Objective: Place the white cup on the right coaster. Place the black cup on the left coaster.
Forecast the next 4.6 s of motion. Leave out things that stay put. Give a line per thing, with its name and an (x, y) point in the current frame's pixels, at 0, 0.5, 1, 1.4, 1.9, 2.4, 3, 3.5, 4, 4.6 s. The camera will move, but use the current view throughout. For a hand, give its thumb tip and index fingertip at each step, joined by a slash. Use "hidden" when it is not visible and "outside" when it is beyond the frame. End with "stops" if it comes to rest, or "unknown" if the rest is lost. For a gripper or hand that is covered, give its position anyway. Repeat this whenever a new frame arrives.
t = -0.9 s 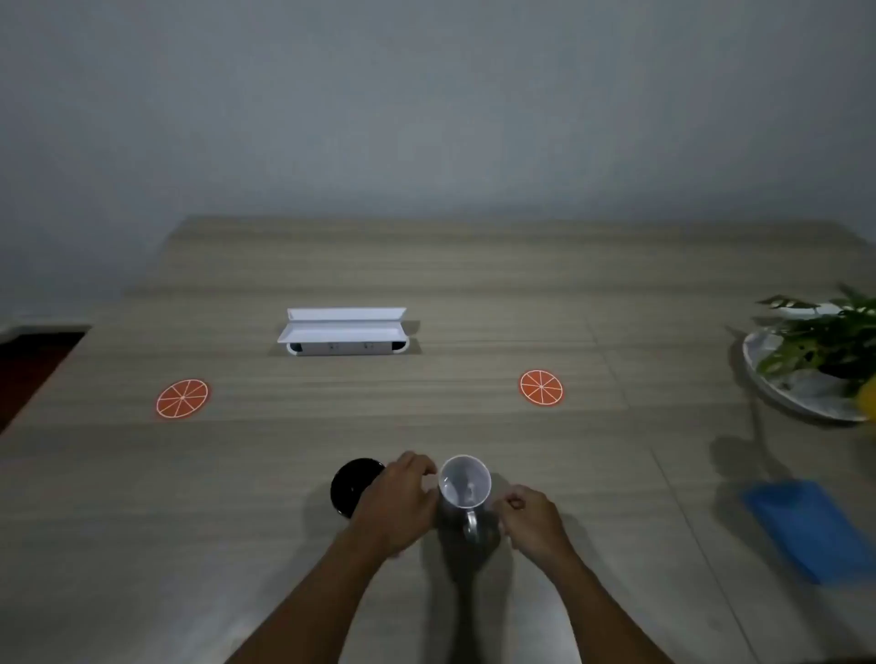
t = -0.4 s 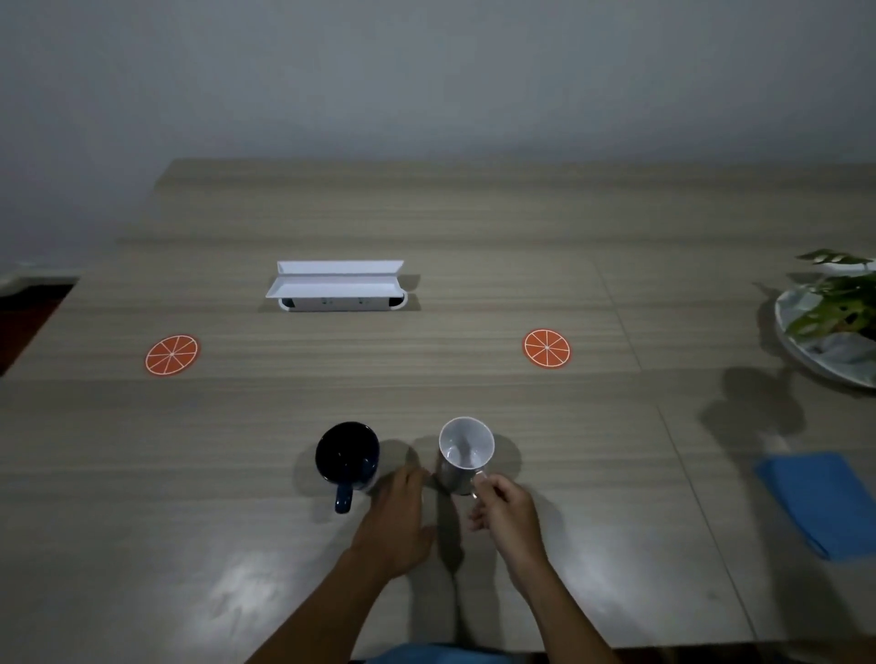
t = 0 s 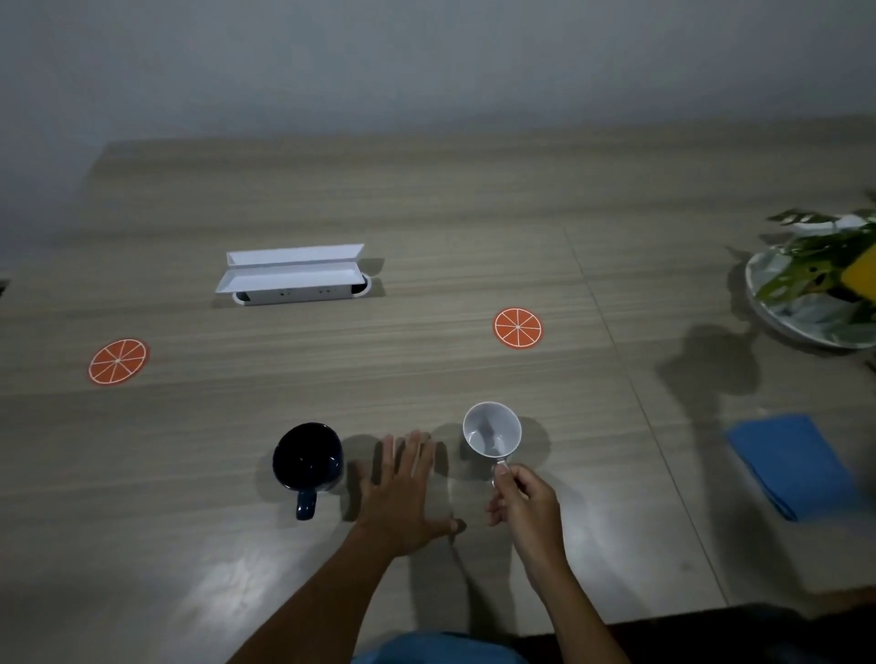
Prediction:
white cup: (490, 435) (507, 417) (518, 369) (531, 317) stops
left hand: (464, 521)/(427, 436) (467, 435)/(442, 396) (464, 431)/(439, 394) (463, 432)/(440, 393) (463, 430)/(439, 393) (463, 431)/(439, 394) (462, 433)/(439, 397) (419, 487)/(411, 451) (322, 528)/(311, 510) (304, 495)/(311, 497)
right hand: (499, 471)/(495, 497) (514, 455)/(501, 472) (523, 403)/(510, 416) (534, 343)/(523, 348) (535, 329)/(526, 332) (535, 329)/(525, 332) (526, 331)/(523, 332) (460, 465)/(470, 438) (381, 518)/(416, 463) (368, 521)/(409, 461)

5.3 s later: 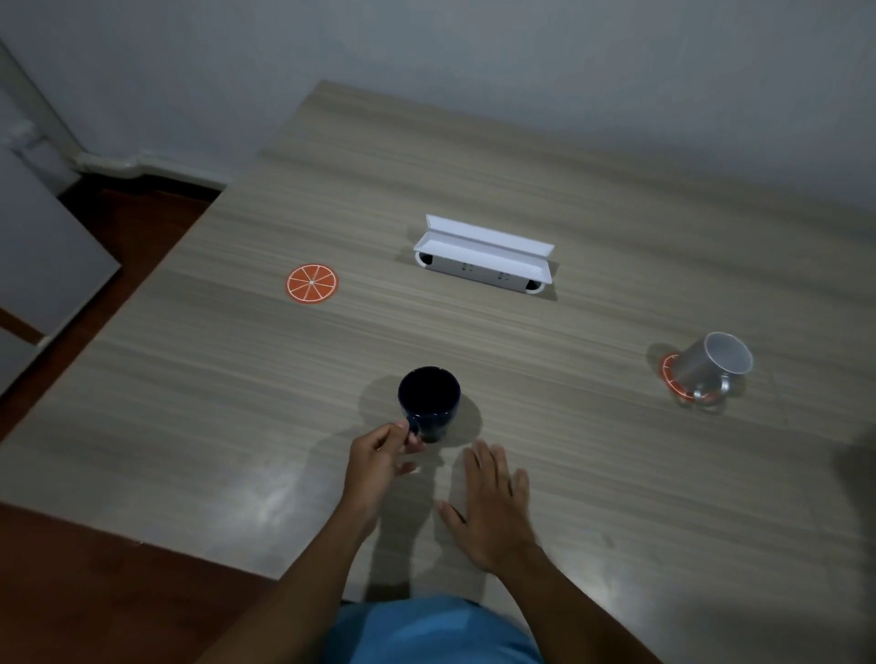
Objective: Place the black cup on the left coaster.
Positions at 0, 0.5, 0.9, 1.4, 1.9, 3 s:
black cup: (430, 401) (290, 338) (284, 283) (284, 251) (295, 246) (294, 249)
left hand: (404, 423)/(416, 448) (275, 366)/(288, 381) (268, 311)/(280, 321) (273, 273)/(286, 283) (284, 268)/(298, 279) (277, 275)/(282, 277)
right hand: (439, 496)/(471, 444) (333, 430)/(372, 384) (326, 424)/(371, 378) stops

